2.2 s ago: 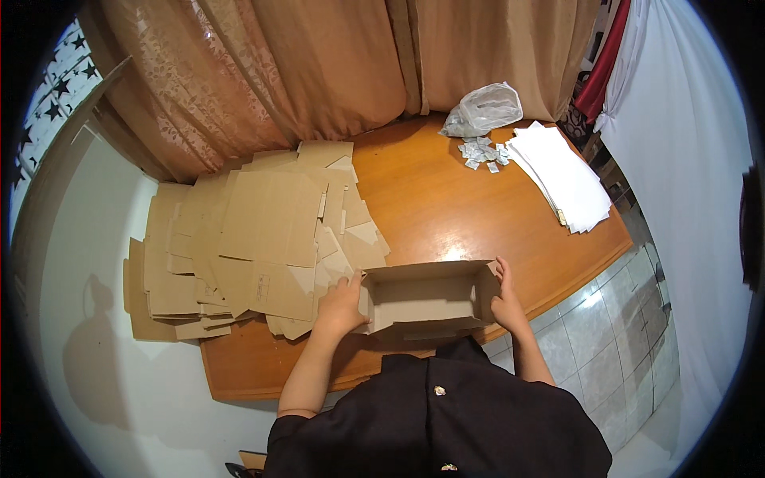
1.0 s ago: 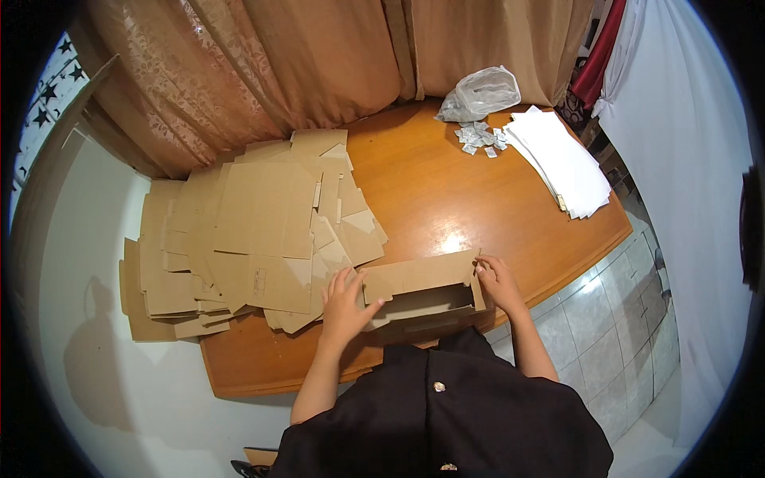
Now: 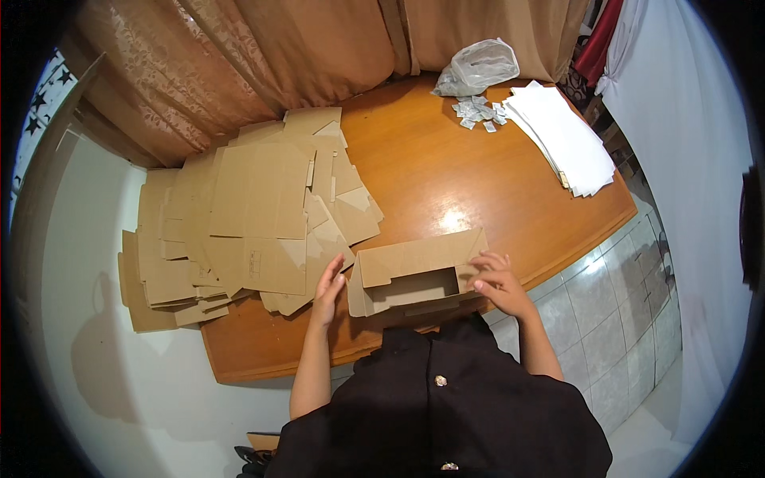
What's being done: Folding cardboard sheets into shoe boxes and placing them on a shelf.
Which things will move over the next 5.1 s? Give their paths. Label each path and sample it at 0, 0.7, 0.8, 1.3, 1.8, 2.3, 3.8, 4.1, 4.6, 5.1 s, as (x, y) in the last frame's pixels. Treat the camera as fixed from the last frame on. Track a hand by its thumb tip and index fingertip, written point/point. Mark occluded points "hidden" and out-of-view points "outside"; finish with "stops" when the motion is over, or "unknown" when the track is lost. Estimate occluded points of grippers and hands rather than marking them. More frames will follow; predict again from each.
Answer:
brown cardboard shoe box: (421, 277) (430, 275) (427, 276) (423, 278) (426, 269) (418, 269) (422, 273) (422, 275) (413, 262) (472, 225)
left hand: (339, 275)/(340, 255) (388, 281)/(355, 245) (381, 282)/(351, 248) (388, 286)/(356, 248) (399, 281)/(369, 235) (380, 274)/(356, 241) (394, 294)/(366, 260) (392, 291)/(370, 263) (365, 268)/(358, 243) (460, 276)/(460, 223)
right hand: (474, 287)/(470, 287) (470, 307)/(474, 282) (468, 298)/(473, 277) (465, 307)/(473, 300) (464, 304)/(474, 294) (463, 296)/(466, 286) (465, 297)/(465, 287) (465, 297)/(464, 286) (472, 269)/(487, 246) (517, 232)/(499, 218)

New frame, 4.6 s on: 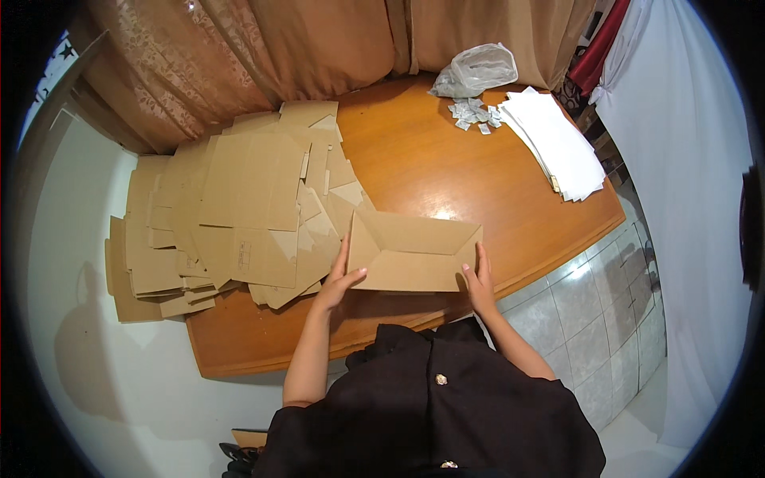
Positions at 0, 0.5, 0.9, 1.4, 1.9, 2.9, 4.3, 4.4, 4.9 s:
brown cardboard shoe box: (415, 253) (479, 216) (510, 223) (551, 215) (534, 203) (528, 175) (562, 157) stops
white paper sheet: (555, 142) (555, 142) (555, 142) (555, 142) (555, 142) (559, 143) (499, 184) (485, 189) (455, 225)
left hand: (358, 261)/(351, 236) (455, 272)/(457, 219) (479, 262)/(495, 227) (500, 174)/(510, 147) (421, 226)/(406, 197) (449, 248)/(448, 240) (465, 227)/(471, 225) (443, 242)/(451, 239) (365, 209)/(358, 202)
right hand: (463, 267)/(479, 244) (510, 231)/(492, 217) (552, 256)/(543, 242) (530, 252)/(534, 234) (521, 251)/(529, 225) (560, 197)/(567, 189) (527, 255)/(524, 234) (523, 254)/(519, 239) (494, 247)/(498, 184)

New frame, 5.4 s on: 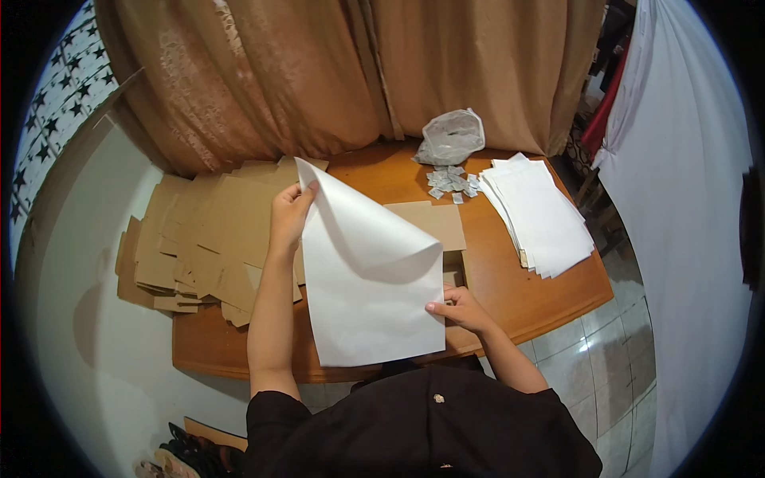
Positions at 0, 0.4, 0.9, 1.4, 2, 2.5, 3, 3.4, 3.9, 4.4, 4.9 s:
brown cardboard shoe box: (445, 239) (445, 239) (445, 239) (445, 239) (401, 212) (403, 242) (410, 263) stops
white paper sheet: (371, 275) (425, 269) (414, 288) (420, 295) (416, 282) (416, 282) (419, 281) (410, 289) stops
small silica gel packet: (458, 198) (458, 198) (458, 198) (458, 198) (458, 198) (458, 201) (477, 211) (424, 280) stops
left hand: (315, 185)/(319, 191) (386, 219)/(376, 212) (422, 309)/(435, 299) (419, 295)/(431, 290) (403, 262)/(401, 258) (389, 271)/(388, 257) (392, 286)/(396, 282) (386, 300)/(391, 298) (393, 293)/(391, 287) (388, 271)/(392, 261) (362, 303)/(344, 281)
right hand: (429, 309)/(422, 309) (461, 314)/(468, 316) (462, 307)/(466, 309) (477, 268)/(478, 264) (468, 223)/(470, 220) (456, 203)/(466, 200) (479, 215)/(483, 216) (429, 283)/(429, 279) (432, 280)/(431, 275) (430, 272)/(432, 261) (468, 218)/(474, 216)

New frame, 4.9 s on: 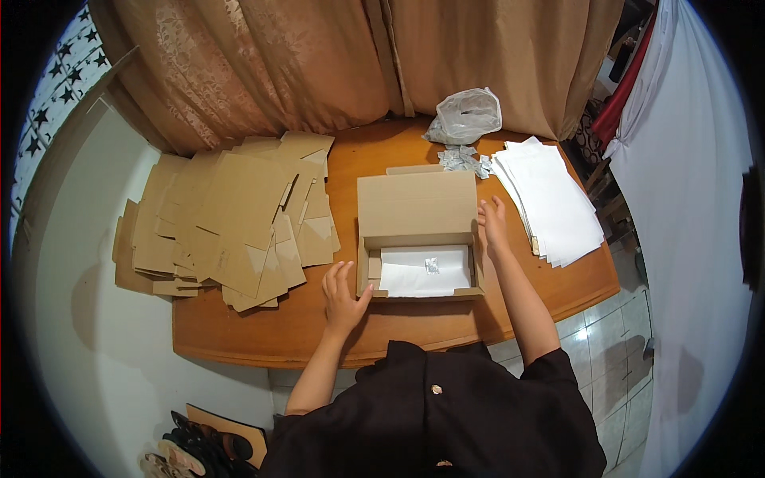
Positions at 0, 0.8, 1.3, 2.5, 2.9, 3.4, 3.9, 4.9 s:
brown cardboard shoe box: (420, 241) (422, 267) (421, 264) (404, 267) (383, 292) outside hidden hidden
left hand: (370, 288)/(352, 265) (394, 291)/(359, 247) (392, 291)/(363, 256) (385, 292)/(371, 273) (378, 330)/(354, 311) outside unknown
right hand: (482, 201)/(488, 200) (456, 292)/(490, 252) (453, 295)/(477, 261) (456, 279)/(455, 271) (430, 330)/(437, 299) outside/(271, 471) unknown

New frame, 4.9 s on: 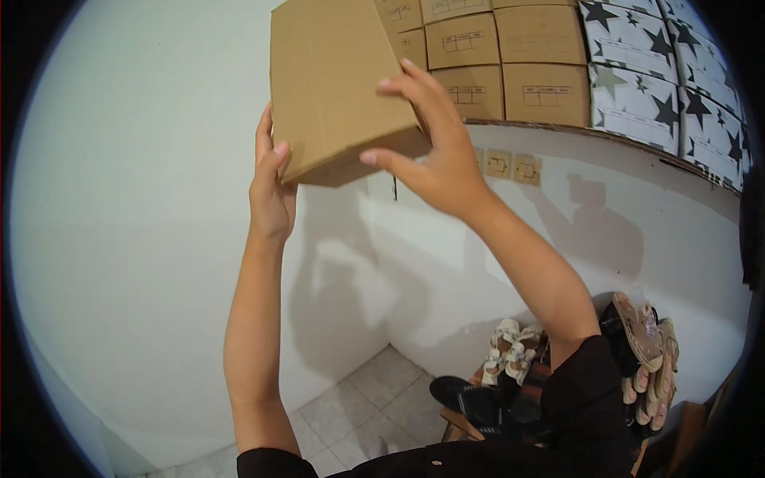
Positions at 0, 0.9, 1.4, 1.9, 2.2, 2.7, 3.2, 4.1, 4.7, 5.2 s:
brown cardboard shoe box: (344, 90) (351, 8) outside outside outside outside hidden hidden hidden hidden
left hand: (283, 141)/(275, 105) (315, 4)/(288, 4) outside (390, 2)/outside (378, 81)/(381, 56) (383, 249)/(393, 241) (500, 381)/(504, 382) unknown
right hand: (369, 160)/(384, 92) outside outside (408, 5)/outside (400, 59)/(401, 36) (456, 202)/(446, 179) unknown

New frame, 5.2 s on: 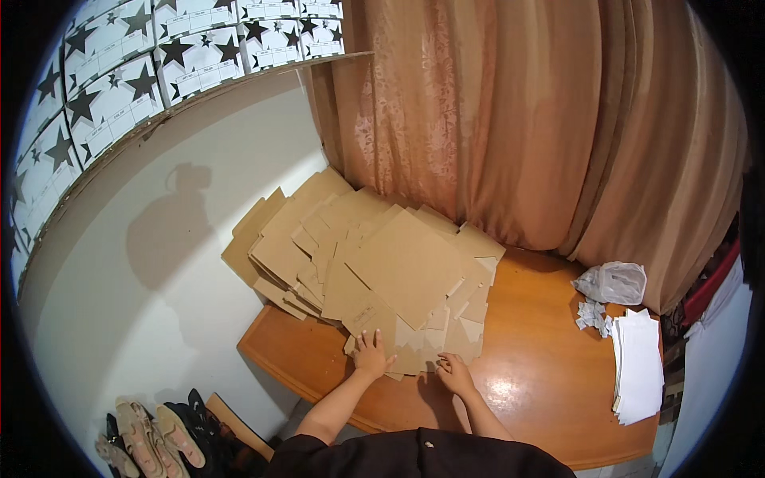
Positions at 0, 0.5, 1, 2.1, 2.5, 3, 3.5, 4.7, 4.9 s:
brown cardboard shoe box blank: (404, 277) (403, 294) (402, 385) (519, 412) (503, 417) (496, 396) (486, 398) (505, 390) (525, 383)
left hand: (396, 359)/(374, 331) (369, 350)/(369, 345) (349, 423)/(352, 414) (432, 408)/(456, 393) (430, 359)/(444, 369) (441, 340)/(451, 353) (437, 347)/(445, 355) (460, 354)/(469, 357) (479, 352)/(490, 352)
right hand: (438, 370)/(440, 356) (445, 375)/(451, 359) (444, 411)/(491, 391) (579, 411)/(580, 402) (568, 397)/(567, 390) (553, 377)/(537, 374) (537, 379)/(528, 382) (581, 377)/(572, 376) (583, 380)/(578, 373)

